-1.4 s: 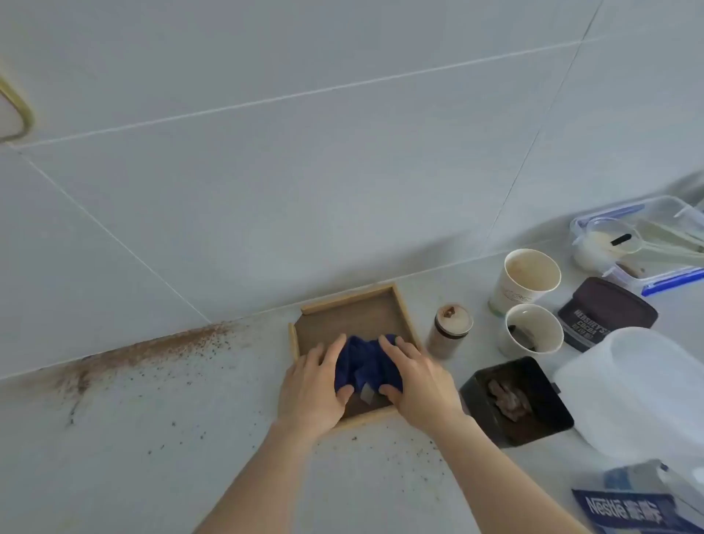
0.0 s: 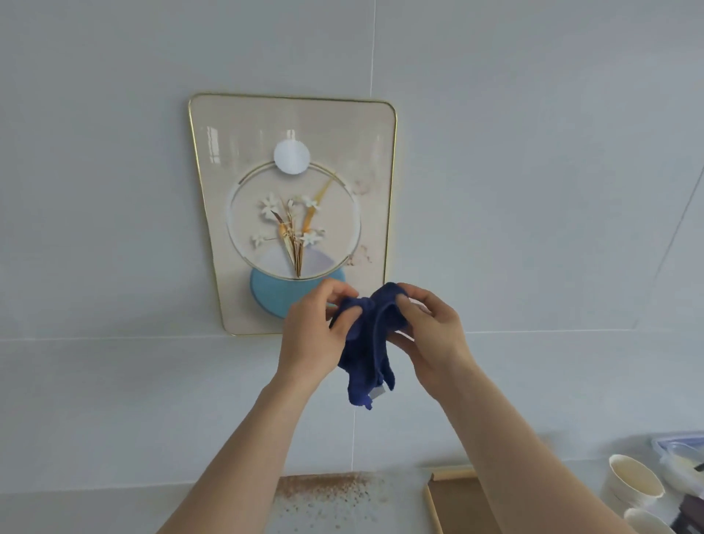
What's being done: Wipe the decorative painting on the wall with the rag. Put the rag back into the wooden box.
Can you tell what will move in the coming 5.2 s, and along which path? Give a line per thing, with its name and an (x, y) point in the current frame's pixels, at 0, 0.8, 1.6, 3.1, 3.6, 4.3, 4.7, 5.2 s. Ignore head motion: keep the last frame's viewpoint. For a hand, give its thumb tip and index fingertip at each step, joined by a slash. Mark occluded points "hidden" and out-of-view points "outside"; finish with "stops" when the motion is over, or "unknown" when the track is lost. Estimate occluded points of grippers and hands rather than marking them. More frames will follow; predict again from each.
dark blue rag: (370, 339) (355, 247) (360, 280) (227, 154) (292, 156) (356, 307) (413, 424) (464, 448)
left hand: (355, 305)/(356, 300) (319, 229)/(316, 196) (319, 233)/(314, 197) (274, 231)/(196, 179) (274, 230)/(193, 179) (276, 235)/(194, 180) (295, 280)/(264, 245) (429, 407)/(428, 402)
right hand: (399, 302)/(391, 294) (371, 265)/(355, 235) (380, 290)/(360, 277) (244, 167)/(226, 150) (308, 168)/(293, 154) (377, 325)/(354, 310) (407, 394)/(401, 389) (456, 438)/(445, 417)

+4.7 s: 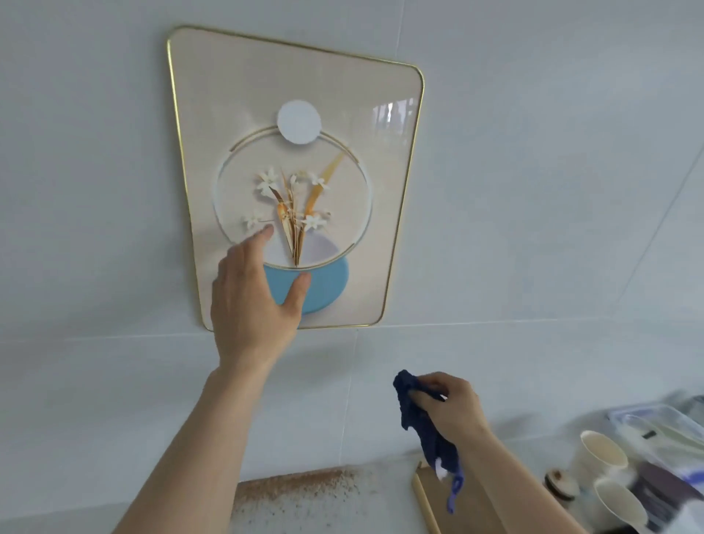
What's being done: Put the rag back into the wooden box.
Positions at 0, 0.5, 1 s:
dark blue rag: (427, 427) (483, 451) (512, 479)
left hand: (306, 273)/(267, 231) (445, 408)/(443, 403) (486, 472)/(486, 466)
right hand: (419, 395)/(413, 390) (477, 442)/(460, 419) (537, 486)/(525, 477)

